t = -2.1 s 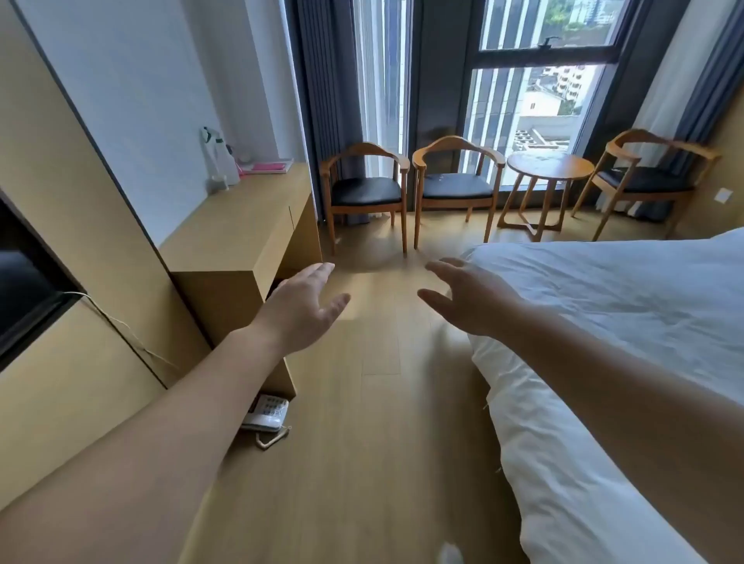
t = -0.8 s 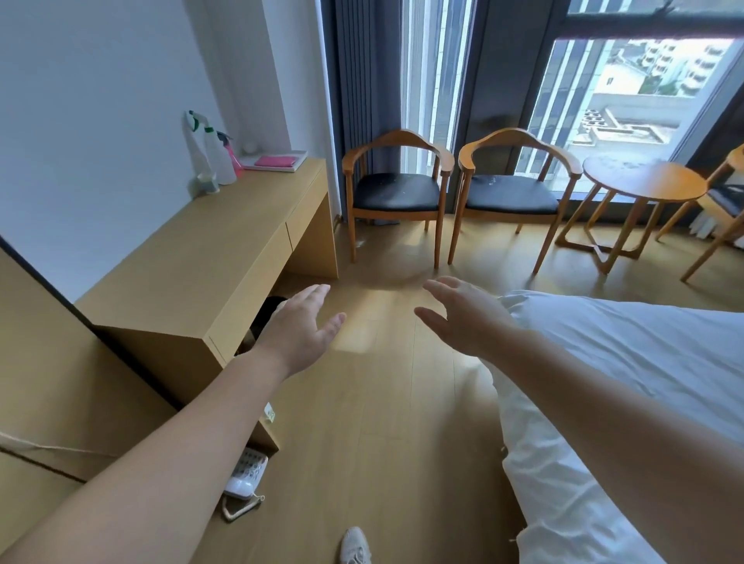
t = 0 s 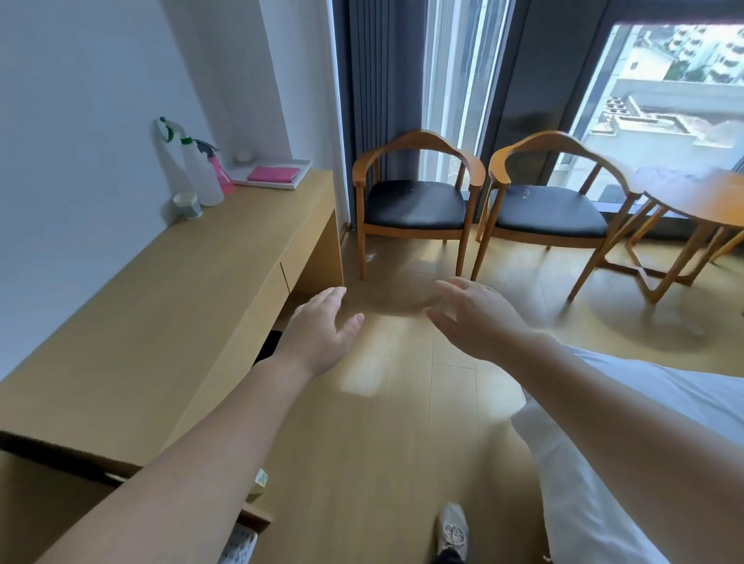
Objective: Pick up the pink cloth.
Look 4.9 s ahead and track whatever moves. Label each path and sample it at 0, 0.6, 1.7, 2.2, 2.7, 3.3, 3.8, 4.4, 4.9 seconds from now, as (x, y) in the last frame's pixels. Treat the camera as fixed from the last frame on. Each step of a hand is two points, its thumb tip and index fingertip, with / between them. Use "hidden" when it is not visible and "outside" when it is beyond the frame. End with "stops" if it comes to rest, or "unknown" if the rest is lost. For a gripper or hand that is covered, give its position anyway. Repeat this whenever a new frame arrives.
pink cloth: (272, 174) (272, 174) (272, 174) (272, 174) (272, 174) (272, 174) (277, 171) (282, 156) (289, 135)
left hand: (358, 311)/(343, 283) (370, 235)/(352, 222) (321, 167)/(309, 162) (321, 151)/(307, 149) (290, 150)/(278, 149) (258, 167)/(251, 169) (255, 168)/(252, 171) (268, 145)/(270, 146) (281, 122)/(281, 124)
right hand: (427, 307)/(431, 284) (421, 222)/(420, 214) (353, 155)/(353, 152) (350, 139)/(345, 138) (320, 142)/(315, 142) (293, 162)/(291, 166) (288, 159)/(283, 163) (273, 150)/(276, 151) (291, 128)/(294, 128)

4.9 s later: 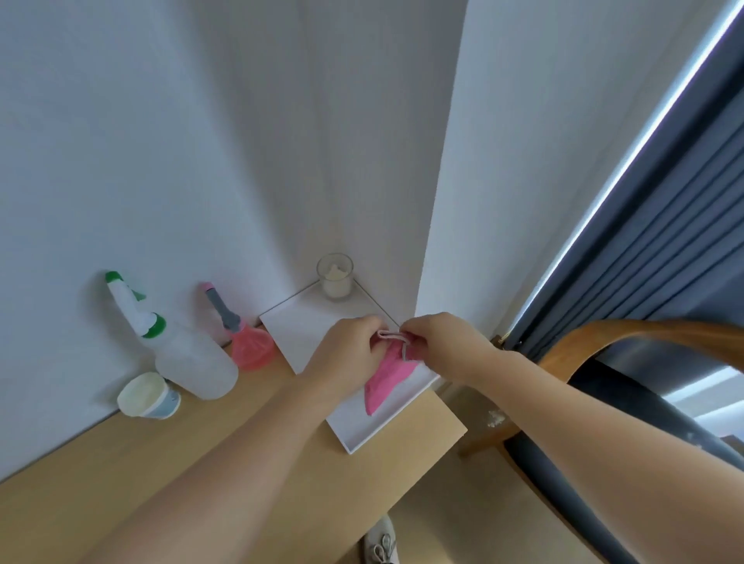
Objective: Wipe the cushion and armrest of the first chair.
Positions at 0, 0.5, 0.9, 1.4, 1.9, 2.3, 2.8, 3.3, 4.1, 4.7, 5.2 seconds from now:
pink cloth: (388, 372) (653, 441) (725, 464) (657, 394) (647, 373) (599, 410) (593, 417) (599, 414) (589, 390) (550, 431) (579, 424)
left hand: (385, 336)/(384, 340) (656, 394)/(663, 397) (742, 429)/outside (624, 355)/(628, 347) (599, 348)/(602, 330) stops
right hand: (411, 342)/(412, 351) (693, 407)/(706, 434) outside (697, 417)/(690, 411) (677, 390)/(666, 383) (609, 426)/(597, 421) (579, 401)/(598, 397) (587, 393)/(600, 387) (572, 373)/(578, 362) (525, 423)/(529, 404) (561, 404)/(573, 395)

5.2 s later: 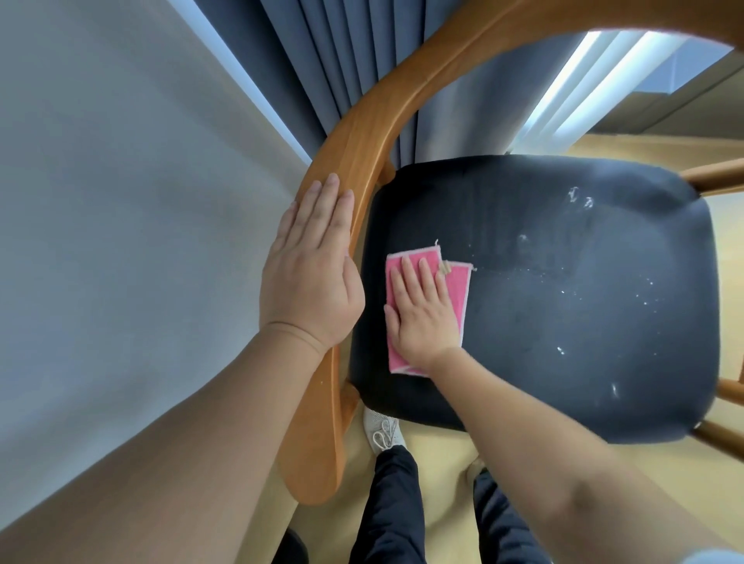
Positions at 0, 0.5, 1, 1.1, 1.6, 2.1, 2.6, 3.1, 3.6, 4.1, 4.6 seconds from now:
pink cloth: (425, 308) (439, 212) (450, 253) (450, 282) (468, 379) (477, 326) (506, 201) (514, 272) (517, 379) (525, 377) (559, 258)
left hand: (344, 240)/(342, 184) (344, 240)/(343, 185) (348, 245)/(346, 187) (350, 246)/(349, 186) (386, 281)/(388, 286) (386, 274)/(376, 294) (384, 273)/(374, 295) (384, 278)/(371, 297) (384, 280)/(378, 293) (447, 297)/(440, 260) (444, 301)/(437, 262)
right hand: (388, 303)/(399, 266) (403, 188)/(410, 169) (419, 240)/(433, 208) (418, 270)/(432, 237) (437, 381)/(444, 346) (444, 311)/(452, 279) (475, 172)/(480, 154) (483, 256)/(496, 224) (485, 373)/(494, 339) (492, 367)/(499, 332) (525, 241)/(534, 206)

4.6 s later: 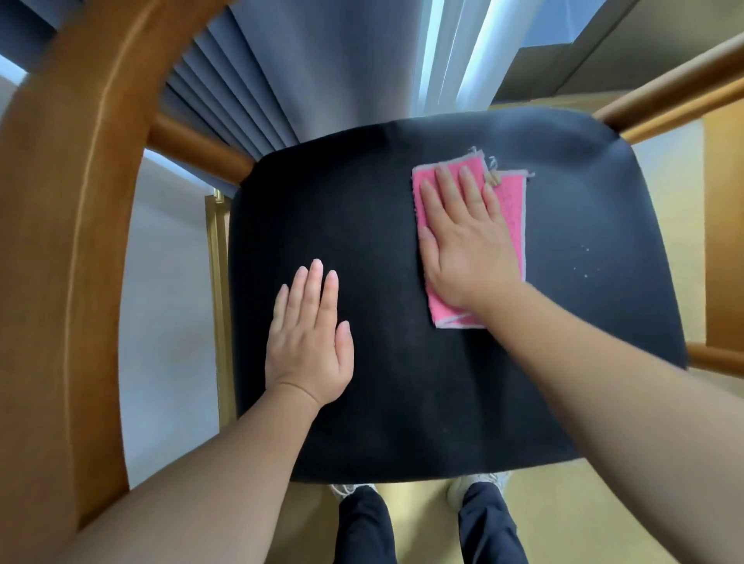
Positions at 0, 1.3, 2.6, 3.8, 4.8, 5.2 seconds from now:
pink cloth: (470, 238) (529, 385) (525, 172) (627, 394) (572, 184) (519, 159)
left hand: (341, 319)/(325, 271) (340, 317)/(323, 270) (404, 310)/(386, 261) stops
right hand: (424, 224)/(429, 180) (485, 377)/(491, 329) (486, 138)/(487, 102) (604, 365)/(636, 328) (537, 143)/(549, 102) (471, 124)/(465, 111)

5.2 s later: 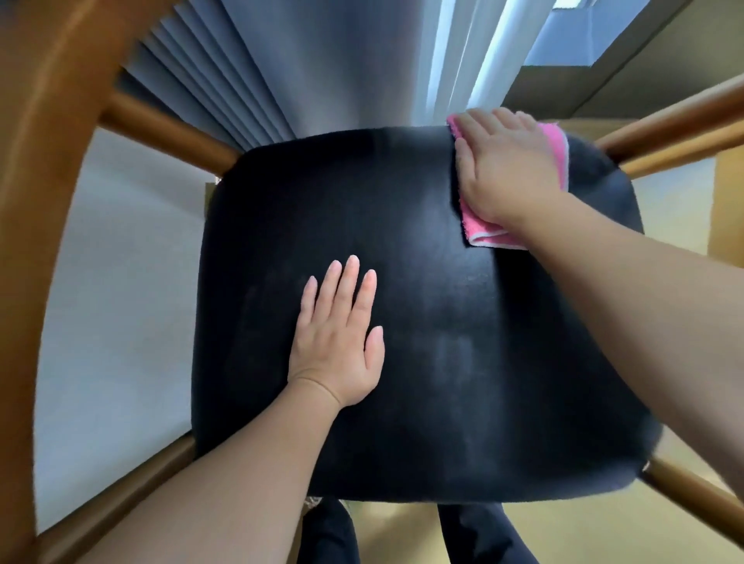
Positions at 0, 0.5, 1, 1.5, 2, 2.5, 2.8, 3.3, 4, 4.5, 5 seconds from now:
pink cloth: (509, 180) (445, 234) (325, 307) (295, 375) (444, 422) hidden hidden hidden hidden outside outside
left hand: (374, 325)/(363, 272) (349, 401)/(331, 347) (271, 530)/(268, 475) (248, 560)/(245, 505) outside/(248, 529) unknown
right hand: (460, 140)/(459, 125) (393, 231)/(391, 180) (274, 314)/(266, 260) (245, 397)/(231, 344) (415, 434)/(407, 396) unknown

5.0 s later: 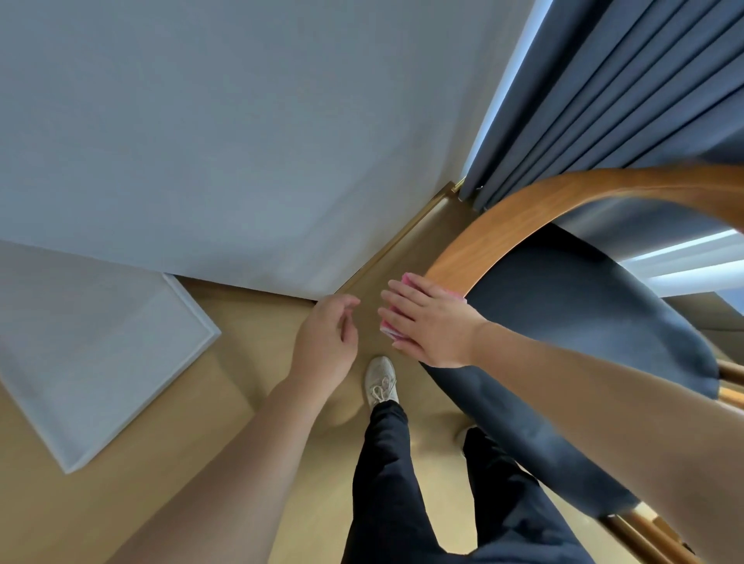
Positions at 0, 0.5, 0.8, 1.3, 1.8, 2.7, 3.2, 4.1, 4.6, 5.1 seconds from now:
pink cloth: (407, 314) (419, 299) (439, 276) (474, 242) (518, 211) (529, 193) (586, 180) (703, 176) (712, 177) (713, 176)
left hand: (346, 319)/(358, 301) (359, 302)/(370, 292) (374, 293)/(383, 284) (417, 269)/(419, 262) (464, 242)/(459, 232) (492, 223)/(478, 211) (492, 222)/(478, 209) (495, 221)/(478, 210) (510, 218)/(499, 191) (636, 217)/(663, 163)
right hand: (394, 340)/(392, 312) (404, 307)/(401, 295) (426, 275)/(419, 264) (465, 232)/(458, 221) (510, 194)/(504, 182) (531, 193)/(528, 177) (592, 178)/(591, 168) (703, 188)/(722, 163) (711, 185)/(731, 153) (717, 191)/(725, 162)

